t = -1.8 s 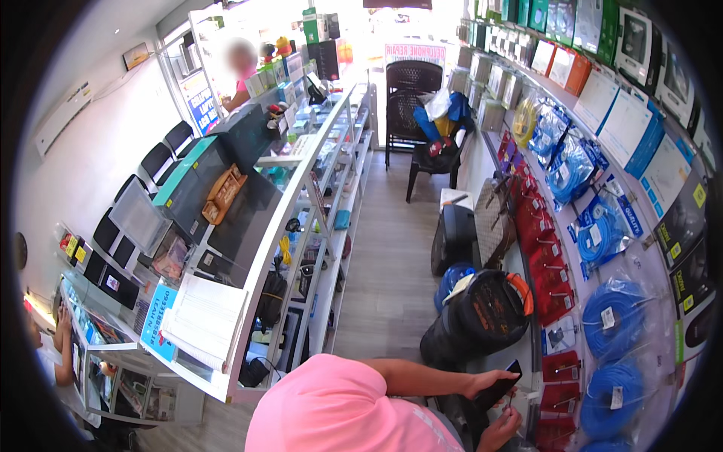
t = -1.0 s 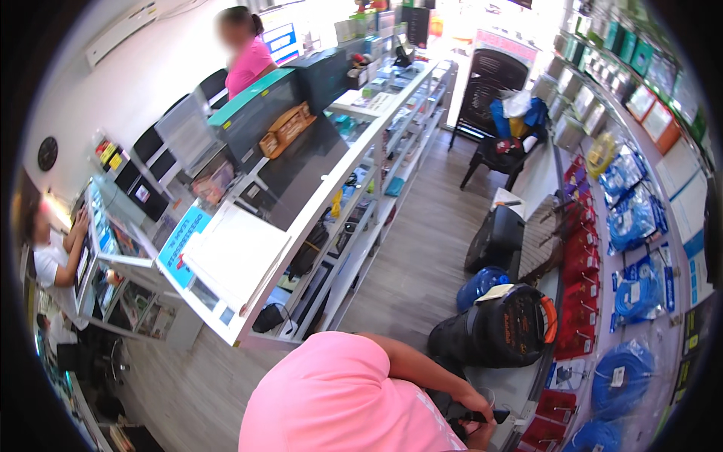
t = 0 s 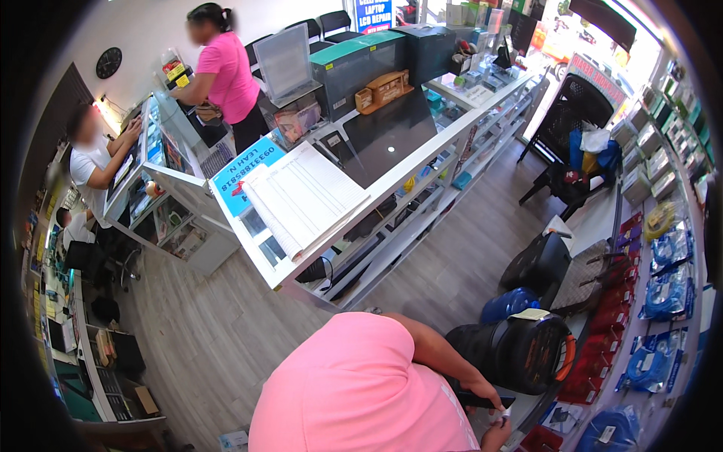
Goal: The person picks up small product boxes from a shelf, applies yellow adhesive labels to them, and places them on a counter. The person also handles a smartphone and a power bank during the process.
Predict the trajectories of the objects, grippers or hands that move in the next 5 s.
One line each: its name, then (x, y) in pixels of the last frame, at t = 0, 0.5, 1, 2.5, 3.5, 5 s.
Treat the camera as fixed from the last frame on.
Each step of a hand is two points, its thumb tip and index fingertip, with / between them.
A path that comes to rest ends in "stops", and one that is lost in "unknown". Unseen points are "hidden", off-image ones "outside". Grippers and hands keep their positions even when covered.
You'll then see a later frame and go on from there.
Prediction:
black smartphone: (488, 401) (500, 401) (486, 356) (441, 288) (445, 312) (450, 323)
white charger plug: (498, 417) (555, 416) (592, 415) (520, 398) (497, 435) hidden
white charging cable: hidden (492, 430) (520, 397) (478, 340) (457, 357) (478, 364)
left hand: (501, 410)/(487, 417) (513, 410)/(502, 422) (487, 368)/(483, 368) (453, 278)/(458, 293) (459, 310)/(455, 318) (469, 330)/(465, 335)
right hand: (500, 420)/(503, 417) (534, 420)/(542, 412) (583, 419)/(574, 408) (509, 411)/(503, 400) (486, 431)/(488, 423) (521, 430)/(517, 419)

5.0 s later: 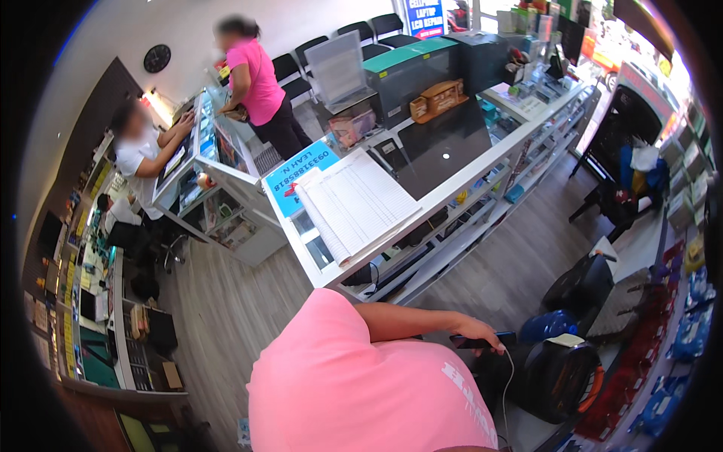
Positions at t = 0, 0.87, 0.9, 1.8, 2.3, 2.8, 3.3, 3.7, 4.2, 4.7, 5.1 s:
black smartphone: (486, 340) (491, 372) (493, 375) (470, 257) (485, 256) (481, 252) (477, 246) (477, 244) (472, 239) stops
white charging cable: (507, 384) (511, 327) (515, 321) (473, 358) (470, 349) (462, 347) (459, 342) (461, 342) (465, 340) stops
left hand: (503, 350)/(498, 354) (483, 389)/(489, 372) (481, 388)/(487, 371) (457, 226)/(492, 233) (464, 220)/(511, 231) (456, 216)/(505, 224) (451, 211)/(502, 217) (450, 208)/(503, 214) (443, 204)/(499, 208) (438, 207)/(494, 210) (441, 202)/(494, 209)
right hand: outside/(532, 446) (548, 277)/(539, 273) (557, 269)/(549, 263) (499, 311)/(487, 310) (501, 305)/(486, 305) (501, 304)/(487, 303) (495, 298)/(480, 297) (492, 295)/(477, 298) (491, 292)/(482, 293) (485, 293)/(475, 299) (485, 292)/(474, 299)

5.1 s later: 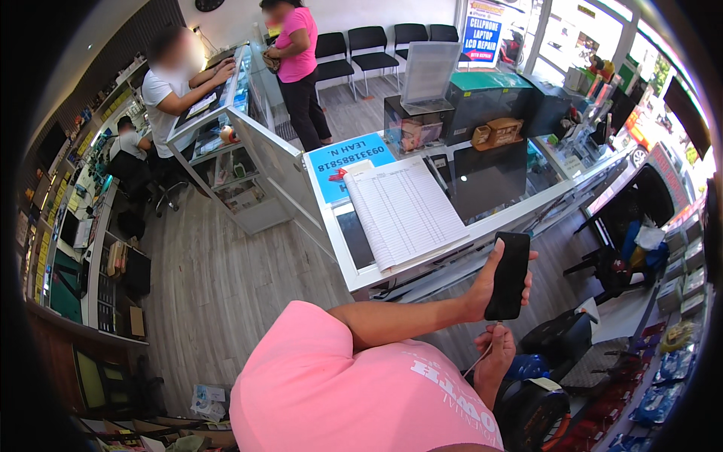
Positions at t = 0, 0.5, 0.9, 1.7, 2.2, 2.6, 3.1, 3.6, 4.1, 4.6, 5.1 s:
black smartphone: (507, 277) (512, 272) (508, 265) (509, 265) (527, 269) (533, 274) (527, 270) (519, 265) (528, 277) (558, 365) (548, 430)
white charging cable: (474, 364) (478, 364) (481, 362) (470, 367) (489, 415) (489, 418) (465, 388) (465, 388) (488, 426) outside outside
left hand: (497, 238)/(535, 257) (500, 232)/(539, 252) (493, 226)/(537, 244) (491, 223)/(535, 243) (516, 222)/(555, 250) (523, 229)/(561, 259) (513, 230)/(554, 255) (502, 222)/(547, 246) (524, 235)/(555, 260) (579, 335)/(583, 364) (575, 408)/(560, 432)
right hand: (502, 327)/(490, 330) (507, 326)/(490, 328) (508, 324)/(490, 327) (505, 321)/(485, 325) (513, 326)/(493, 327) (519, 329)/(497, 330) (515, 327)/(495, 329) (511, 324)/(489, 324) (505, 336)/(489, 335) (523, 403)/(513, 397) (526, 427)/(539, 446)

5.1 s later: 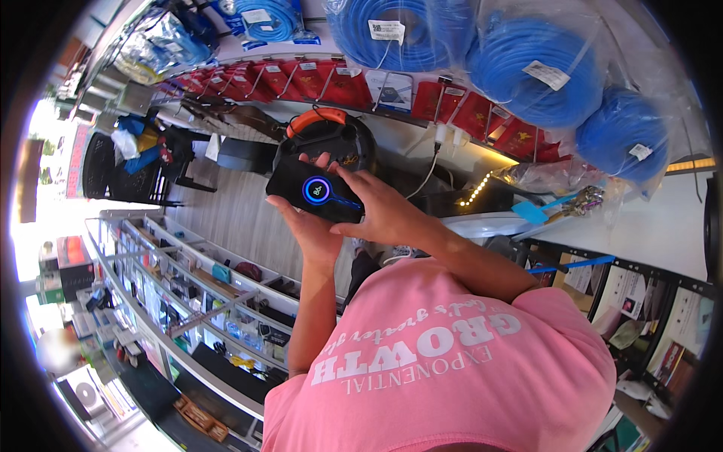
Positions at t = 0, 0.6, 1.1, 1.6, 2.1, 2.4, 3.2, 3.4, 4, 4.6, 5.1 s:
black smartphone: (316, 191) (327, 145) (326, 160) (322, 160) (322, 160) (322, 160) (322, 160) (322, 160) hidden hidden hidden
white charging cable: (424, 183) (424, 183) (424, 183) (424, 183) (384, 211) (381, 212) (373, 211) (375, 218) (375, 218) hidden hidden
left hand: (266, 197)/(307, 159) (252, 171)/(290, 159) (250, 170)/(282, 161) (263, 169)/(288, 162) (277, 171)/(298, 164) (270, 187)/(291, 179) (262, 190)/(281, 179) (299, 186)/(316, 181) (469, 249)/(453, 261) (568, 378)/(575, 366) (616, 343)/(619, 328)
right hand: (338, 234)/(342, 167) (346, 175)/(356, 133) (343, 188)/(352, 147) (368, 172)/(385, 155) (437, 157)/(447, 163) (438, 154)/(445, 158) (429, 155)/(444, 165) (420, 189)/(431, 198) (495, 306)/(494, 309) (514, 388)/(508, 386) (539, 408)/(535, 406)

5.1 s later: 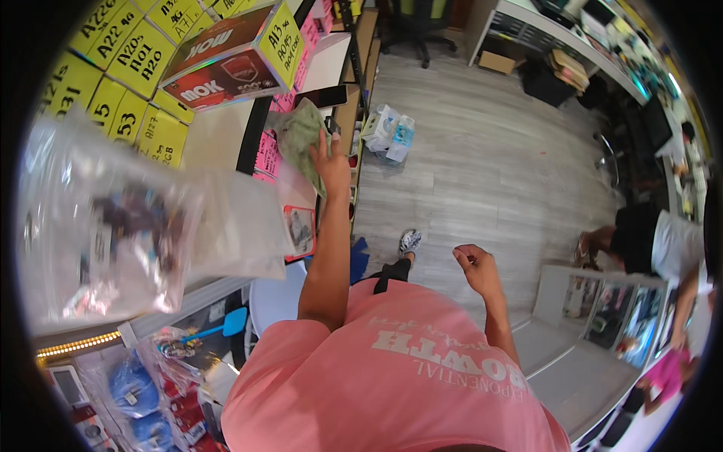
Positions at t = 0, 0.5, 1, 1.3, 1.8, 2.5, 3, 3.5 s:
green cloth: (300, 136) (323, 121) (508, 109) (585, 150) (593, 209) hidden hidden hidden
left hand: (332, 139)/(318, 134) (362, 138)/(355, 125) (497, 113)/(489, 118) (523, 101)/(517, 107) (593, 98)/(588, 99) (547, 134)/(539, 135) (505, 130)/(502, 146) (470, 83)/(441, 76)
right hand: (458, 251)/(459, 250) (471, 143)/(464, 150) (524, 118)/(519, 114) (583, 157)/(585, 157) (596, 217)/(596, 215) (559, 199)/(554, 205) (562, 126)/(558, 125) (478, 102)/(455, 92)

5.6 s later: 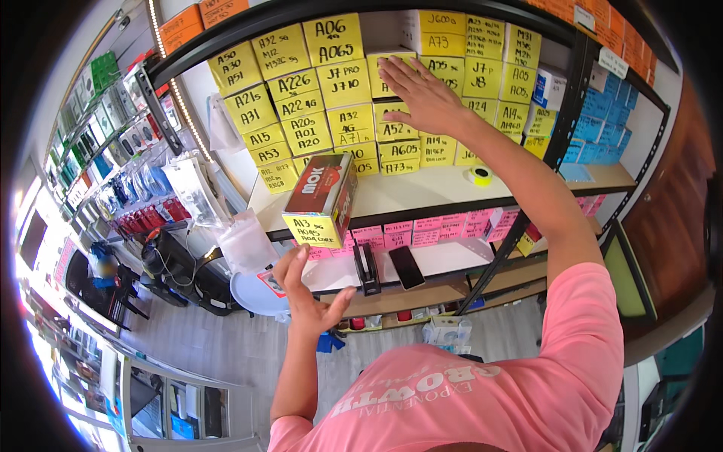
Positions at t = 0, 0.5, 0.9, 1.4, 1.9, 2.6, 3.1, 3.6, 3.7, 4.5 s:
white box with yellow A70 label: (391, 75) (389, 64) (435, 116) (448, 174) (448, 175) (559, 163) (559, 180) (477, 173) stops
yellow tape roll: (481, 176) (481, 176) (481, 176) (481, 176) (481, 176) (481, 176) (501, 177) hidden hidden hidden
left hand: (351, 288)/(298, 250) (346, 246)/(302, 192) (330, 247)/(312, 194) (360, 281)/(315, 248) (372, 266)/(325, 228) (451, 213)/(439, 183) (502, 186)/(491, 165) (315, 301)/(303, 287) (297, 316)/(287, 304) (413, 172)/(404, 139)
right hand: (386, 116)/(384, 70) (398, 87)/(370, 42) (463, 149)/(448, 80) (467, 205)/(438, 183) (464, 210)/(439, 190) (567, 213)/(603, 174) (572, 233)/(607, 190) (485, 217)/(470, 187) (480, 217)/(463, 190) (475, 219)/(474, 191)

